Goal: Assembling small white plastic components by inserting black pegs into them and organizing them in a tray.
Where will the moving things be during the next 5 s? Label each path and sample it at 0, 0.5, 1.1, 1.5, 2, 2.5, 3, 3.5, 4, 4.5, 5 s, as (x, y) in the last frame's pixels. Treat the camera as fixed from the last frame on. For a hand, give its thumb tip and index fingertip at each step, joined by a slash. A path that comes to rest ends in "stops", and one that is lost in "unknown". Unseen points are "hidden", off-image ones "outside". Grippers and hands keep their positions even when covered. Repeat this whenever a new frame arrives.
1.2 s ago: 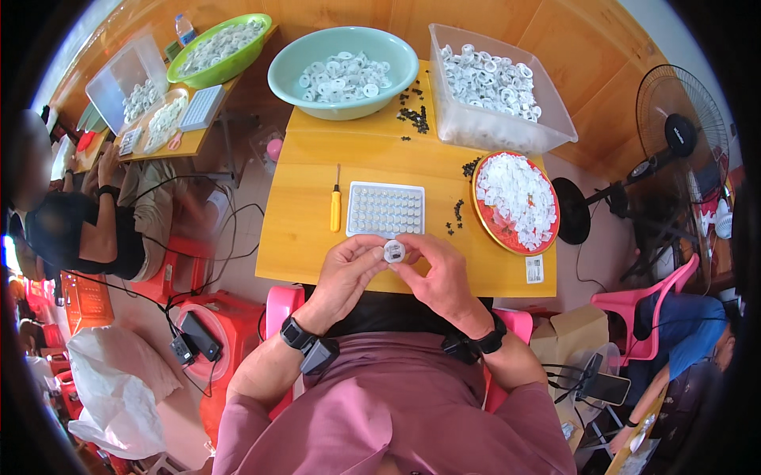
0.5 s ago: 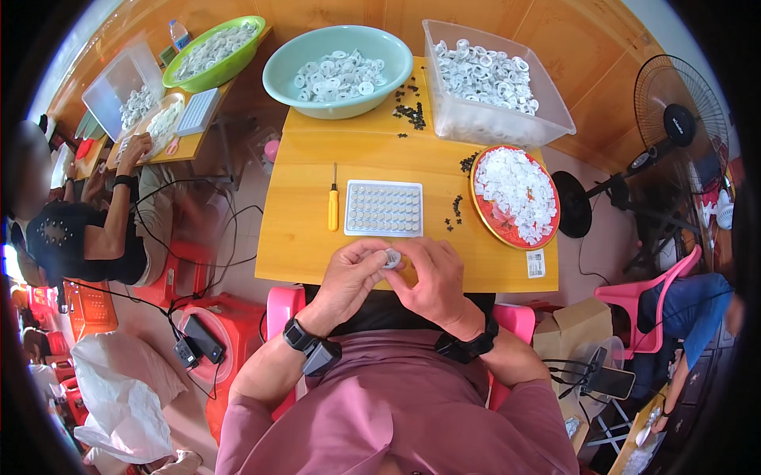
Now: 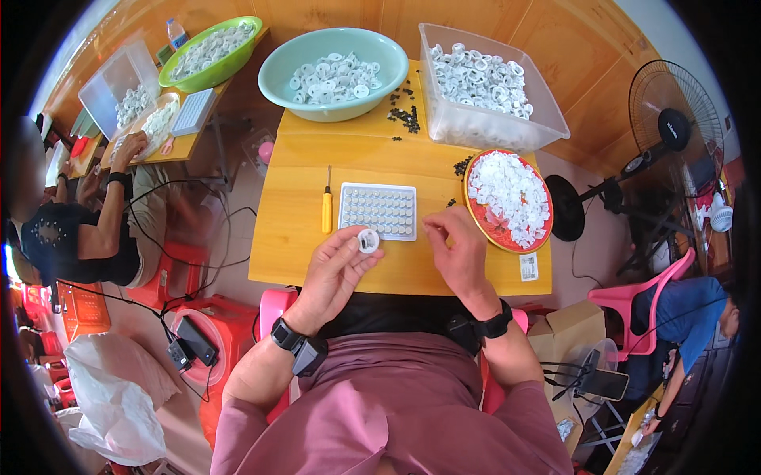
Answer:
round white plastic housing: (367, 241) (378, 248) stops
small silver button cell: hidden hidden (407, 229) (386, 246) hidden hidden hidden hidden hidden hidden hidden
small silver button cell: hidden hidden hidden hidden hidden hidden hidden (398, 232) (383, 243) hidden hidden
left hand: (352, 241)/(365, 230) (363, 247)/(375, 234) (361, 243)/(374, 234) (366, 247)/(379, 238) (372, 249)/(384, 240) (362, 241)/(375, 234) (362, 241)/(374, 235) (364, 240)/(378, 234) (367, 243)/(380, 237) stops
right hand: (424, 231)/(426, 224) (415, 232)/(415, 228) (413, 237)/(412, 234) (397, 253)/(396, 248) (396, 253)/(396, 250) (417, 230)/(414, 226) (409, 232)/(408, 229) (405, 238)/(406, 231) (393, 251)/(393, 247) stops

